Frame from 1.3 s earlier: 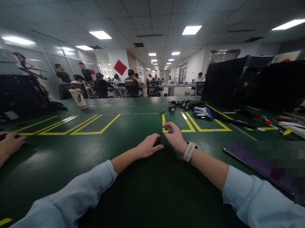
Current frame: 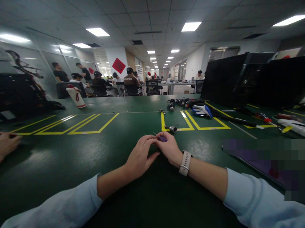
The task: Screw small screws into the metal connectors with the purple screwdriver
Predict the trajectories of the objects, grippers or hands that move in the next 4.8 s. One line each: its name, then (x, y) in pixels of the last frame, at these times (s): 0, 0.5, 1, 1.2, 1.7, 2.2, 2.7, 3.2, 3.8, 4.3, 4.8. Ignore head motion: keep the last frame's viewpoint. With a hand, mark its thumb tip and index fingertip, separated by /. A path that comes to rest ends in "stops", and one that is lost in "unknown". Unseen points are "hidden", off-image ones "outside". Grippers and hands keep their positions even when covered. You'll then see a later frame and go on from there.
purple screwdriver: (162, 138) (154, 147) (159, 137) (166, 136) (161, 142) (159, 141) (156, 151) (153, 157) (163, 143) (161, 143) (159, 143)
cylindrical metal connector: hidden (147, 157) (147, 154) (145, 146) (143, 145) (141, 144) stops
left hand: (156, 152)/(158, 143) (147, 165)/(152, 154) (145, 161)/(151, 150) (143, 150)/(142, 139) (141, 146)/(138, 138) (142, 147)/(141, 138) (142, 148)/(141, 141) stops
right hand: (153, 141)/(156, 138) (146, 155)/(148, 148) (155, 137)/(155, 137) (160, 131)/(161, 139) (154, 140)/(158, 149) (158, 135)/(158, 141) (148, 152)/(147, 155) (146, 160)/(144, 160) (156, 138)/(160, 147) (153, 140)/(156, 149) (157, 138)/(156, 145)

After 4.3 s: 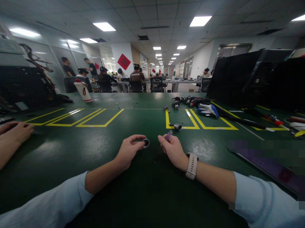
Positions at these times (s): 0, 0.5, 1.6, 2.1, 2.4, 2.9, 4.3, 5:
purple screwdriver: (167, 139) (165, 139) (160, 150) (170, 141) (168, 142) (166, 141) (159, 151) (163, 134)
cylindrical metal connector: (146, 142) (146, 142) (145, 142) (145, 142) (145, 142) (145, 141) (144, 144) (141, 124)
left hand: (147, 142)/(146, 137) (146, 143)/(146, 136) (146, 144)/(145, 137) (146, 142)/(145, 137) (146, 143)/(145, 137) (145, 142)/(145, 137) (146, 143)/(146, 140) (146, 127)/(144, 120)
right hand: (158, 136)/(162, 145) (163, 134)/(162, 141) (152, 150)/(151, 155) (161, 138)/(165, 151) (159, 140)/(163, 152) (161, 138)/(159, 145) (152, 152)/(148, 154) (164, 128)/(160, 133)

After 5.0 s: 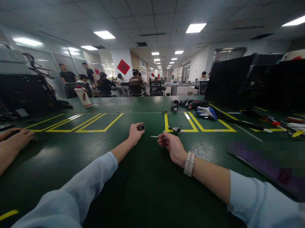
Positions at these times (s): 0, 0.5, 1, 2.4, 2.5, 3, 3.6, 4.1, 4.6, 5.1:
cylindrical metal connector: (141, 128) (146, 129) (146, 131) (145, 130) (145, 130) (145, 131) (145, 131) (146, 131) stops
left hand: (145, 131)/(144, 124) (152, 132)/(148, 129) (152, 133)/(148, 132) (151, 132)/(147, 132) (151, 132)/(147, 132) (152, 132)/(148, 132) (152, 132)/(148, 132) (151, 133)/(148, 133) stops
right hand: (163, 132)/(160, 137) (160, 129)/(160, 130) (154, 136)/(153, 137) (156, 133)/(155, 136) stops

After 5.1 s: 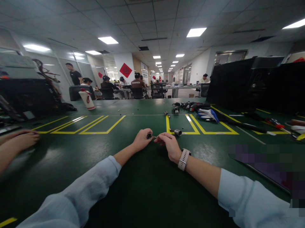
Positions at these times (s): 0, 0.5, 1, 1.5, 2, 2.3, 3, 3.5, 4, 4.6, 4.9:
purple screwdriver: (160, 138) (160, 138) (160, 138) (160, 138) (161, 139) (161, 138) (160, 137) (160, 137) (161, 136) (166, 134) (161, 135)
cylindrical metal connector: (149, 136) (149, 135) (148, 134) (149, 135) (150, 137) (149, 135) (148, 134) (148, 135) (147, 134) (150, 134) (157, 137)
left hand: (154, 137)/(151, 137) (153, 136)/(151, 136) (153, 136)/(151, 136) (154, 137)/(151, 137) (155, 139)/(152, 138) (155, 138)/(152, 137) (155, 137)/(151, 137) (156, 137)/(151, 136) (156, 137)/(151, 136) (152, 130)/(151, 136) (156, 131)/(157, 135)
right hand: (159, 136)/(158, 138) (161, 136)/(159, 138) (161, 136)/(159, 138) (160, 135)/(158, 138) (158, 137)/(156, 141) (158, 136)/(156, 140) (160, 135)/(159, 138) (160, 135)/(158, 137) (163, 134)/(162, 136) (168, 130)/(166, 133) (156, 140)/(156, 134)

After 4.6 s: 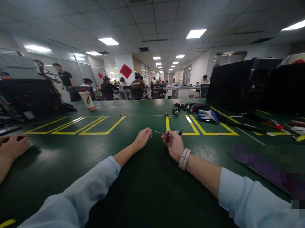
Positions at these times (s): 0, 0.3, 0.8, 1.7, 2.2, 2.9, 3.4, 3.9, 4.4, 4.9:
purple screwdriver: (166, 134) (160, 135) (180, 121) (194, 127) (195, 125) (190, 135) (194, 151) (191, 155) (185, 160) (186, 160)
cylindrical metal connector: (150, 135) (157, 137) (185, 122) (192, 130) (189, 130) (191, 131) stops
cylindrical metal connector: (179, 133) (179, 133) (179, 133) (179, 161) (175, 177) (173, 176) (166, 170) (169, 171) (169, 170) (163, 157)
left hand: (151, 130)/(151, 136) (156, 131)/(157, 135) (163, 126)/(161, 120) (180, 168)/(186, 163) (175, 192)/(187, 186) (171, 187)/(182, 185) (165, 179)/(176, 175) (166, 183)/(178, 182) (166, 177)/(177, 170) (164, 159)/(165, 150)
right hand: (168, 131)/(166, 133) (155, 141)/(156, 134) (178, 122)/(181, 119) (192, 130)/(192, 125) (192, 125)/(193, 122) (183, 128)/(181, 133) (185, 139)/(191, 155) (178, 149)/(187, 165) (173, 157)/(182, 173) (181, 145)/(186, 159)

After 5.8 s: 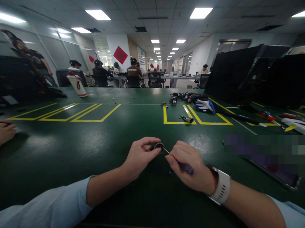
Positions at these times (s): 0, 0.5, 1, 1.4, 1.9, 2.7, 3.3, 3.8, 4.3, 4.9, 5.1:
purple screwdriver: (181, 165) (182, 167) (184, 152) (182, 150) (181, 141) (181, 148) (178, 153) (185, 146) (182, 147) (185, 149) (182, 152)
left hand: (163, 150)/(161, 141) (161, 148)/(161, 140) (159, 146)/(161, 138) (159, 146)/(161, 139) (157, 145)/(159, 137) (159, 147)/(158, 138) (159, 147)/(158, 140) (159, 145)/(158, 139) stops
right hand: (168, 159)/(172, 169) (168, 161)/(170, 170) (173, 148)/(176, 160) (172, 146)/(173, 158) (176, 133)/(174, 143) (172, 144)/(171, 155) (167, 150)/(168, 161) (172, 141)/(179, 157) (169, 144)/(177, 158) (176, 142)/(176, 154) (172, 147)/(174, 160)

